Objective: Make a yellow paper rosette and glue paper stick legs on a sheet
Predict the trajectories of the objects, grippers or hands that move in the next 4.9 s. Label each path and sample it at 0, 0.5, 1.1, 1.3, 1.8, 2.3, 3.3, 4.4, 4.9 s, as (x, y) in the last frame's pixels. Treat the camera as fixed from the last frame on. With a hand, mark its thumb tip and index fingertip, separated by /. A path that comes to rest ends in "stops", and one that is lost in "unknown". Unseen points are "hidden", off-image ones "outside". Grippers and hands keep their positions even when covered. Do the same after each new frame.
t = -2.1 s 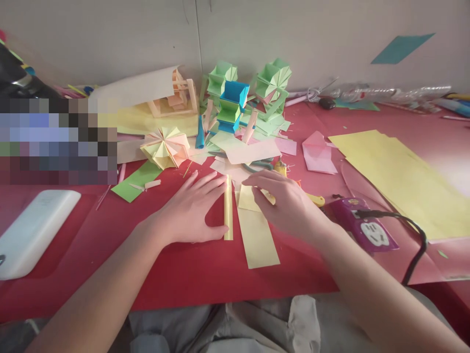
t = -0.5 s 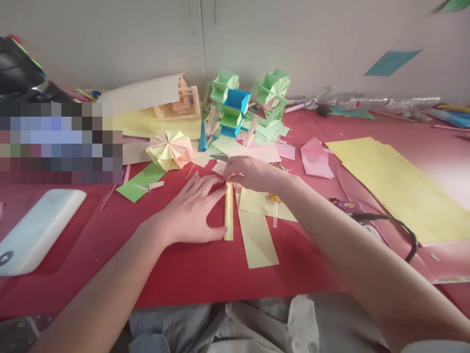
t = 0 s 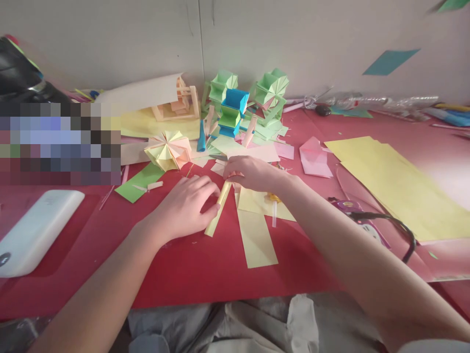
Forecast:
rolled yellow paper stick: (218, 208) (211, 203) (211, 201) (210, 200) (210, 197) (211, 197) (212, 197) (207, 199) (204, 200)
left hand: (217, 202)/(217, 201) (204, 203)/(203, 209) (198, 207)/(200, 208) (199, 206)/(200, 208) (198, 201)/(202, 202) (194, 198)/(201, 200) (194, 202)/(200, 207) (220, 223)/(212, 198) (225, 226)/(212, 199)
right hand: (230, 178)/(226, 182) (232, 178)/(229, 182) (234, 180)/(232, 184) (235, 181)/(233, 185) (239, 184)/(239, 193) (242, 186)/(226, 191) (239, 198)/(216, 197) (232, 210)/(215, 201) (232, 210)/(216, 201)

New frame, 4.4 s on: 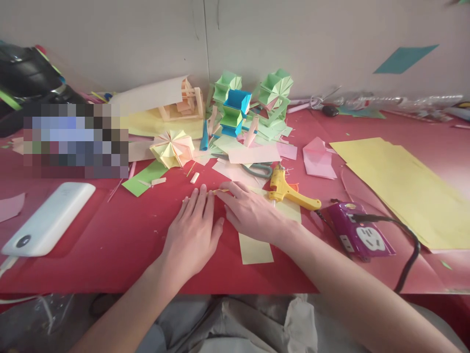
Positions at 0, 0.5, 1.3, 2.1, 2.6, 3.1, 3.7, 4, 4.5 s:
rolled yellow paper stick: (206, 195) (203, 196) (202, 198) (205, 209) (202, 208) (205, 204) stops
yellow hot glue gun: (283, 188) (283, 188) (283, 188) (283, 188) (283, 188) (278, 186) (293, 181) (298, 197) (229, 245)
left hand: (218, 219)/(212, 195) (223, 222)/(211, 196) (179, 213)/(192, 207) (204, 203)/(207, 199) (204, 200)/(211, 200) (203, 201)/(215, 195) stops
right hand: (230, 207)/(214, 198) (230, 207)/(215, 197) (227, 208)/(213, 201) (227, 198)/(210, 198) (229, 196)/(213, 193) (276, 190)/(261, 183) (304, 196)/(299, 180) (286, 205)/(297, 205) (239, 247)/(241, 243)

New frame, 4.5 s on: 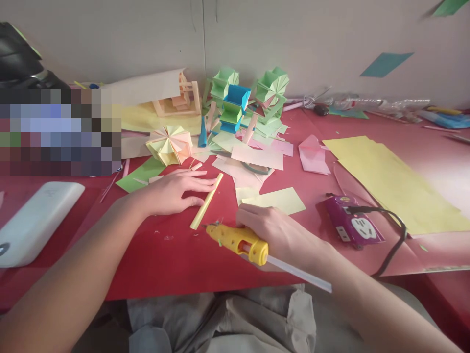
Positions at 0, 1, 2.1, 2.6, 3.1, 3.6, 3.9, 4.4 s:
yellow hot glue gun: (237, 241) (224, 244) (233, 219) (281, 167) (283, 170) (288, 172) stops
right hand: (246, 242)/(247, 238) (232, 238)/(236, 235) (247, 214)/(246, 214) (277, 177)/(284, 170) (284, 184)/(291, 169) (215, 237)/(202, 239) (215, 241)/(197, 241) (217, 246)/(197, 238)

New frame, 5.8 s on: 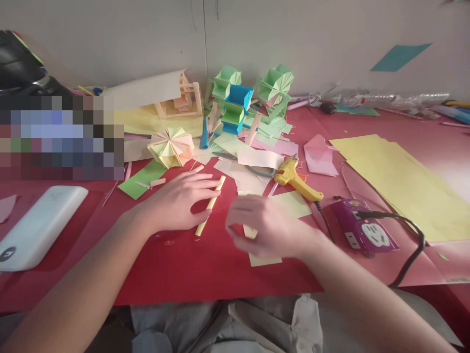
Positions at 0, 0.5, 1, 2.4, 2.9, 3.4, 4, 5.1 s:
pale yellow paper strip: (289, 205) (265, 211) (266, 207) (239, 194) (233, 188) (228, 194) (231, 195) (229, 200)
left hand: (209, 209)/(222, 196) (209, 209)/(222, 193) (211, 210)/(222, 194) (223, 175)/(215, 174) (217, 176)/(214, 173) (222, 179)/(218, 180) (224, 180)/(223, 178) (222, 188)/(221, 182)
right hand: (235, 230)/(234, 234) (260, 218)/(263, 206) (243, 178)/(252, 189) (236, 193)/(236, 180) (249, 179)/(242, 174) (244, 184)/(235, 178) (242, 183)/(235, 180) (241, 188)/(233, 183)

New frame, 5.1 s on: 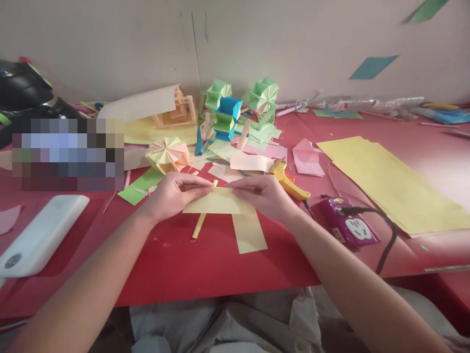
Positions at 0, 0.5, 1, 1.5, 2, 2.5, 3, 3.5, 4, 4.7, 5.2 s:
left hand: (214, 191)/(214, 186) (214, 186)/(213, 189) (218, 194)/(218, 193) (223, 194)/(220, 194) (217, 191)/(215, 194) (209, 190)/(208, 192) (217, 193)/(215, 196) (223, 194)/(221, 197) (223, 193)/(219, 194) (207, 193)/(205, 190) (205, 189)/(204, 188)

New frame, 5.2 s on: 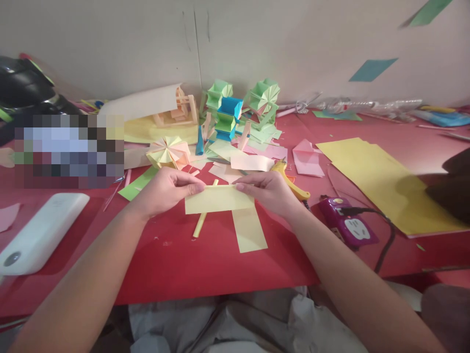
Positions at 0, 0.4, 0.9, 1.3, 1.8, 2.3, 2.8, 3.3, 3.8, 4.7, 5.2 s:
pale yellow paper strip: (220, 199) (220, 198) (222, 197) (223, 198) (223, 200) (222, 202) (223, 202) (223, 205) (222, 206) (221, 211) (222, 207)
left hand: (207, 188)/(205, 187) (205, 191)/(204, 185) (210, 188)/(208, 186) (216, 187)/(214, 186) (222, 191)/(218, 187) (223, 193)/(219, 190) (223, 192)/(219, 189) (225, 194)/(221, 192) (224, 194)/(221, 192) (224, 204)/(223, 200) (223, 199)/(221, 198)
right hand: (235, 186)/(232, 186) (235, 185)/(232, 186) (237, 183)/(234, 184) (232, 186)/(231, 184) (230, 188)/(228, 187) (227, 191)/(226, 189) (228, 191)/(226, 189) (225, 193)/(224, 192) (225, 194)/(224, 195) (225, 203)/(222, 202) (224, 200)/(222, 196)

